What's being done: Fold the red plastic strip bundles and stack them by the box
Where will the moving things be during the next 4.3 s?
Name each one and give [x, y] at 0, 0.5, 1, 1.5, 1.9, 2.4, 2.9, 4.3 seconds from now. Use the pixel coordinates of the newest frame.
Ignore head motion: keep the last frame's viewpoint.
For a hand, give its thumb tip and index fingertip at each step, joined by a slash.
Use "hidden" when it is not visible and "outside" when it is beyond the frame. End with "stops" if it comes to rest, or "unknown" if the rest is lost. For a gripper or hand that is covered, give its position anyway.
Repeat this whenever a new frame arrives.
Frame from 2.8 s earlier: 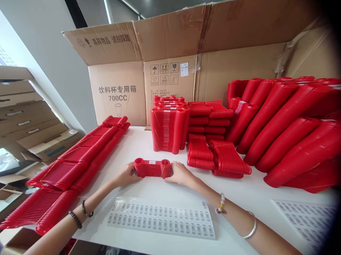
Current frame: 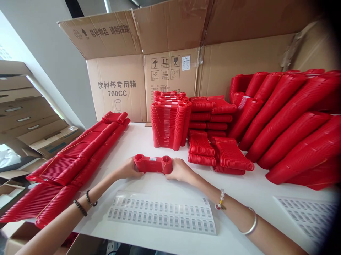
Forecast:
red plastic strip bundle: [153, 164] [153, 165] [154, 164] [154, 165] [154, 165] [155, 161] [156, 159] [157, 157]
right hand: [169, 176]/[172, 171] [169, 176]/[171, 171] [169, 176]/[172, 171] [169, 176]/[171, 171] [169, 175]/[172, 169] [170, 170]/[171, 167] [176, 173]/[177, 172] [171, 167]/[169, 156]

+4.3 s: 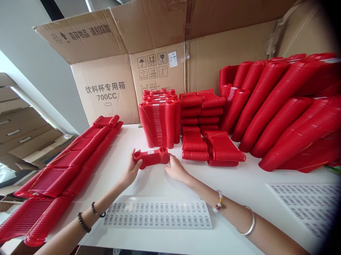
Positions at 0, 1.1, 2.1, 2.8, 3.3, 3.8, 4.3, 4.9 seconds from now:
red plastic strip bundle: [224, 147] [224, 147] [218, 146] [225, 141] [238, 223] [217, 202] [173, 222] [179, 222]
left hand: [140, 158]/[135, 148] [138, 150]/[141, 152] [127, 153]/[128, 148] [138, 164]/[142, 159] [192, 201]/[256, 236] [177, 195]/[204, 197] [131, 232]/[142, 201] [146, 248]/[150, 199]
right hand: [167, 166]/[163, 155] [164, 168]/[161, 157] [201, 133]/[224, 123] [212, 118]/[239, 105] unknown

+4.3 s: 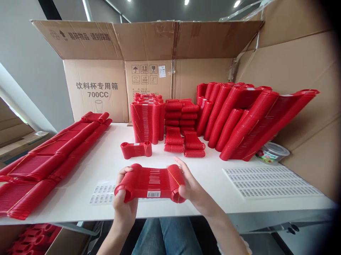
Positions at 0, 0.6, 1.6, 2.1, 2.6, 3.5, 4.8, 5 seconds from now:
red plastic strip bundle: [152, 183] [157, 181] [164, 233] [159, 234] [170, 218] [206, 179] stops
left hand: [122, 183]/[130, 171] [132, 190]/[136, 168] unknown
right hand: [177, 186]/[173, 156] [176, 184]/[176, 160] outside/[203, 186] outside/[195, 191] [197, 251]/[195, 170] [220, 168]/[225, 189] [224, 198]/[228, 195] [225, 198]/[229, 195]

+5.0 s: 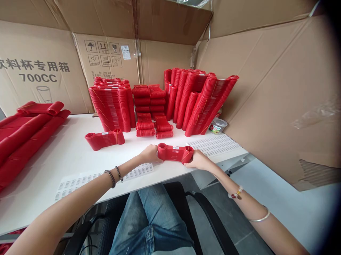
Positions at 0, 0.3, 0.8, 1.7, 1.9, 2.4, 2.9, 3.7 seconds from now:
red plastic strip bundle: [175, 153] [176, 154] [176, 154] [176, 155] [175, 155] [176, 155] [180, 158] [190, 164]
left hand: [162, 162]/[159, 157] [163, 161]/[160, 157] [163, 161]/[160, 156] [162, 163]/[162, 156] [160, 162]/[160, 156] [159, 138]/[160, 144] [168, 144]/[170, 151] unknown
right hand: [187, 164]/[190, 161] [186, 165]/[188, 161] [185, 164]/[185, 158] [186, 166]/[187, 160] [186, 166]/[187, 160] [185, 167]/[186, 152] [188, 170]/[194, 158] [202, 162]/[199, 162]

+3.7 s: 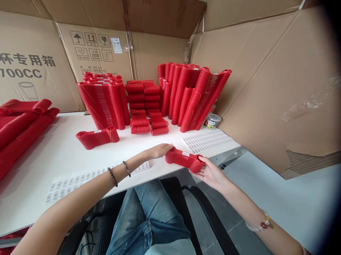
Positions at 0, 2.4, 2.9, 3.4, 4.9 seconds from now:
red plastic strip bundle: [98, 137] [92, 136] [95, 137] [90, 136] [91, 131]
red plastic strip bundle: [185, 159] [88, 123] [92, 124] [90, 123] [92, 121]
right hand: [197, 157]/[194, 157] [97, 110]/[102, 119] unknown

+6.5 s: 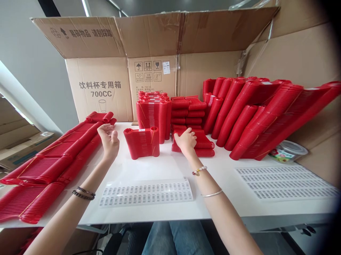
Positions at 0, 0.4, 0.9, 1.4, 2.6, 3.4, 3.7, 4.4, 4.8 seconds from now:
red plastic strip bundle: [181, 135] [186, 128] [186, 179] [177, 195] [214, 194] [223, 184] [223, 184] [223, 185] [225, 186]
left hand: [115, 128]/[110, 126] [115, 142]/[115, 138] [183, 216]/[198, 178] [176, 200]/[192, 174] [226, 213]/[217, 203] [231, 189]/[228, 178] [237, 191]/[228, 184] [237, 186]/[227, 183] [236, 190]/[226, 185]
right hand: [176, 133]/[189, 129] [192, 130]/[196, 132] [212, 178]/[181, 196] [196, 183]/[167, 204] [222, 174]/[217, 176] [248, 176]/[238, 179] [246, 195]/[243, 185] [242, 193]/[240, 182] [252, 192]/[250, 174]

